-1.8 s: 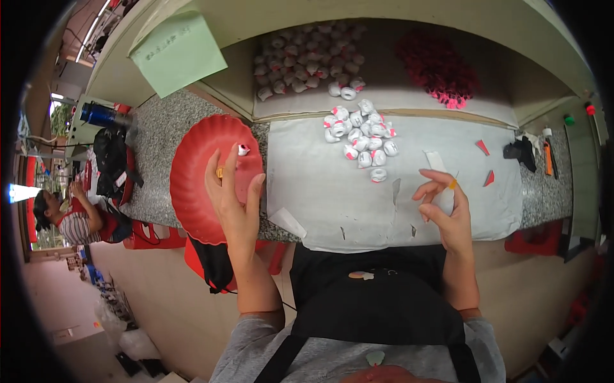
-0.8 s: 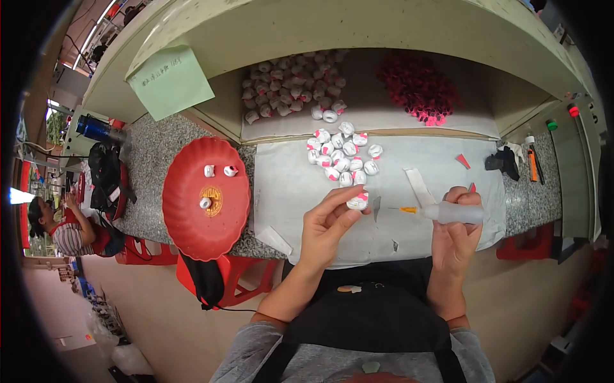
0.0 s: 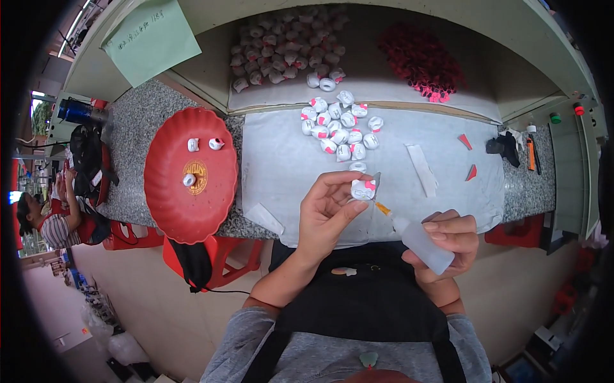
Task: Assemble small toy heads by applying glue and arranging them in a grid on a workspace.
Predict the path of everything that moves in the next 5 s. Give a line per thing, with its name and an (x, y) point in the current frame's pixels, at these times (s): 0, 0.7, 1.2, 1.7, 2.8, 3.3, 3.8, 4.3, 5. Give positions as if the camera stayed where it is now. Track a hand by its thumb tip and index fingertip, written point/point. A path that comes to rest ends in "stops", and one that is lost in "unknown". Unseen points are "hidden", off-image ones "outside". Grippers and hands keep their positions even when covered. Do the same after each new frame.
translucent glue bottle with orange nozzle: (420, 241) (427, 244) (422, 244) (421, 243) (436, 116) (425, 195) (425, 210) (415, 208) (407, 214)
white toy head with pink bow: (363, 190) (368, 193) (370, 195) (369, 193) (324, 175) (368, 196) (374, 196) (375, 201) (376, 209)
pink toy sunglasses: hidden hidden hidden hidden (385, 113) (393, 186) (384, 212) (374, 207) (377, 216)
left hand: (364, 205)/(357, 175) (367, 209)/(361, 178) (370, 211)/(366, 183) (369, 206)/(369, 182) (332, 191)/(320, 163) (370, 209)/(362, 181) (369, 207)/(368, 186) (372, 215)/(371, 193) (367, 219)/(372, 201)
right hand: (393, 257)/(433, 238) (400, 255)/(438, 237) (396, 256)/(433, 239) (395, 254)/(431, 236) (407, 119)/(407, 113) (396, 192)/(397, 181) (391, 214)/(400, 208) (383, 211)/(391, 206) (375, 222)/(377, 201)

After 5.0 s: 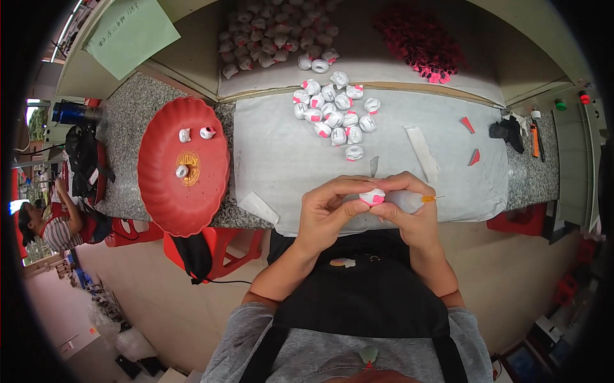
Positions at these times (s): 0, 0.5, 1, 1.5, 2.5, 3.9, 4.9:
translucent glue bottle with orange nozzle: (407, 200) (410, 197) (410, 197) (403, 192) (465, 188) (415, 238) (413, 236)
white toy head with pink bow: (372, 196) (375, 189) (374, 193) (331, 179) (162, 155) stops
white toy head with pink bow: (354, 152) (354, 152) (354, 152) (354, 152) (361, 164) (352, 179) (361, 180)
pink toy sunglasses: (374, 203) (377, 196) hidden hidden (161, 157) stops
left hand: (364, 206)/(369, 186) (367, 203)/(370, 179) (366, 201)/(371, 179) (315, 187)/(314, 168) (360, 175)/(356, 151) (354, 195)/(341, 163) (362, 196)/(358, 169)
right hand: (373, 209)/(375, 187) (376, 203)/(376, 177) (377, 202)/(379, 181) (378, 190)/(381, 158) (460, 201)/(471, 178) (390, 254)/(432, 234) (387, 252)/(429, 232)

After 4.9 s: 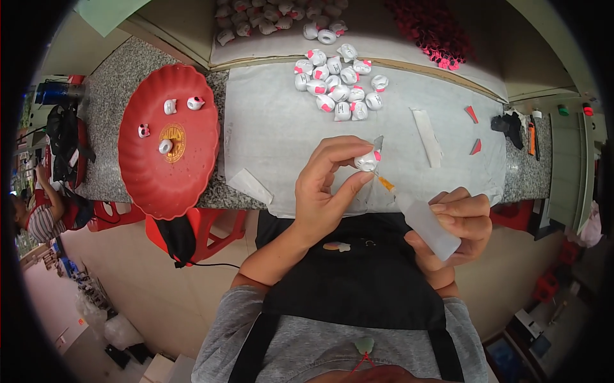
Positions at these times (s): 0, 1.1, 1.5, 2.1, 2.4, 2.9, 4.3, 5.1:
translucent glue bottle with orange nozzle: (426, 225) (412, 64) (454, 111) (436, 186) (430, 176) (414, 185) (401, 167) (449, 163)
white toy head with pink bow: (367, 161) (287, 128) (333, 137) (376, 165) (383, 170) (382, 178) (344, 178) (188, 137)
pink toy sunglasses: hidden hidden (432, 96) (392, 187) (385, 177) (381, 186) hidden hidden
left hand: (368, 178)/(365, 149) (294, 142)/(276, 117) (334, 152)/(321, 124) (372, 178)/(369, 154) (373, 180)/(376, 162) (374, 191)/(379, 165) (356, 183)/(360, 158) (361, 140)/(365, 117)
right hand: (398, 241)/(443, 222) (415, 67)/(415, 54) (430, 105)/(434, 100) (402, 189)/(411, 184) (397, 182)/(407, 177) (382, 198)/(391, 161) (372, 176)/(379, 157) (426, 159)/(426, 133)

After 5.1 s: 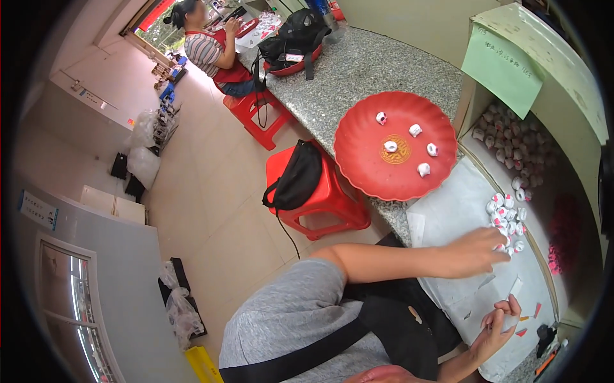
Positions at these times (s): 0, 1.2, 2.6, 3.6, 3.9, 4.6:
translucent glue bottle with orange nozzle: (507, 323) (518, 329) (486, 332) (488, 333) (507, 318) (542, 253)
white toy head with pink bow: hidden (490, 269) (486, 276) (485, 282) (479, 245) (465, 217)
left hand: (487, 267)/(501, 256) (484, 271)/(492, 260) (478, 282)/(490, 263) (474, 288)/(490, 275) (471, 256)/(482, 236) (461, 228)/(466, 206)
right hand: (500, 309)/(512, 295) (512, 330)/(524, 325) (465, 326)/(495, 334) (471, 327)/(495, 333) (496, 314)/(515, 313) (539, 255)/(545, 245)

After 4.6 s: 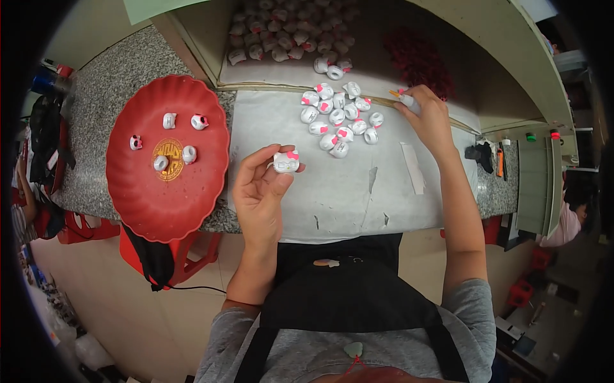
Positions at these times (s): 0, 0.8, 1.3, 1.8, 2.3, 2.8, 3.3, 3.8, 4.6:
translucent glue bottle with orange nozzle: (409, 101) (425, 200) (420, 208) (409, 207) (397, 198) (384, 203) (400, 209) (430, 206) (458, 209)
white toy head with pink bow: (286, 162) (376, 189) (381, 197) (377, 206) (364, 193) (349, 193) (294, 185) (186, 168) (186, 168)
white toy head with pink bow: (324, 91) (324, 91) (324, 91) (324, 91) (324, 91) (324, 91) (324, 91) (325, 89) (387, 182)
pink toy sunglasses: hidden (383, 202) (377, 204) (377, 212) hidden hidden hidden (189, 169) (189, 169)
left hand: (293, 176)/(278, 147) (376, 200)/(382, 178) (385, 210)/(385, 186) (374, 215)/(378, 199) (360, 204)/(361, 182) (346, 202)/(348, 183) (297, 196)/(287, 175) (321, 100)/(318, 83) (388, 194)/(389, 171)
right hand: (407, 105)/(407, 93) (398, 206)/(402, 200) (395, 210)/(406, 193) (382, 218)/(385, 196) (369, 204)/(369, 182) (357, 206)/(355, 184) (373, 211)/(370, 182) (408, 207)/(411, 185) (448, 219)/(463, 203)

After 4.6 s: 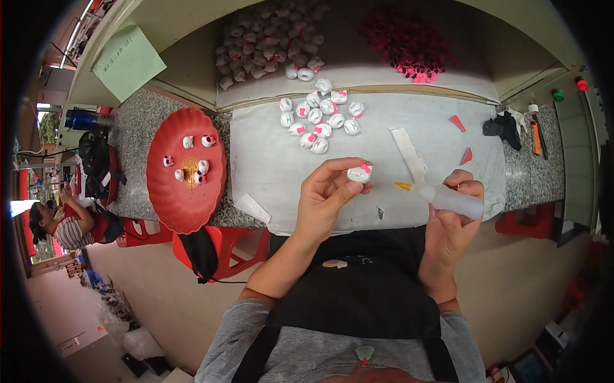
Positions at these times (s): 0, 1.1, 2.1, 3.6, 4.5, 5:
translucent glue bottle with orange nozzle: (449, 199) (392, 238) (395, 237) (386, 80) (410, 195) (394, 208)
white toy head with pink bow: (360, 173) hidden (348, 184) (274, 167) (357, 184) (359, 194)
right hand: (433, 212)/(458, 191) (366, 246)/(404, 233) (370, 247)/(410, 231) (396, 81)/(390, 69) (374, 197)/(380, 193) (365, 211)/(373, 183)

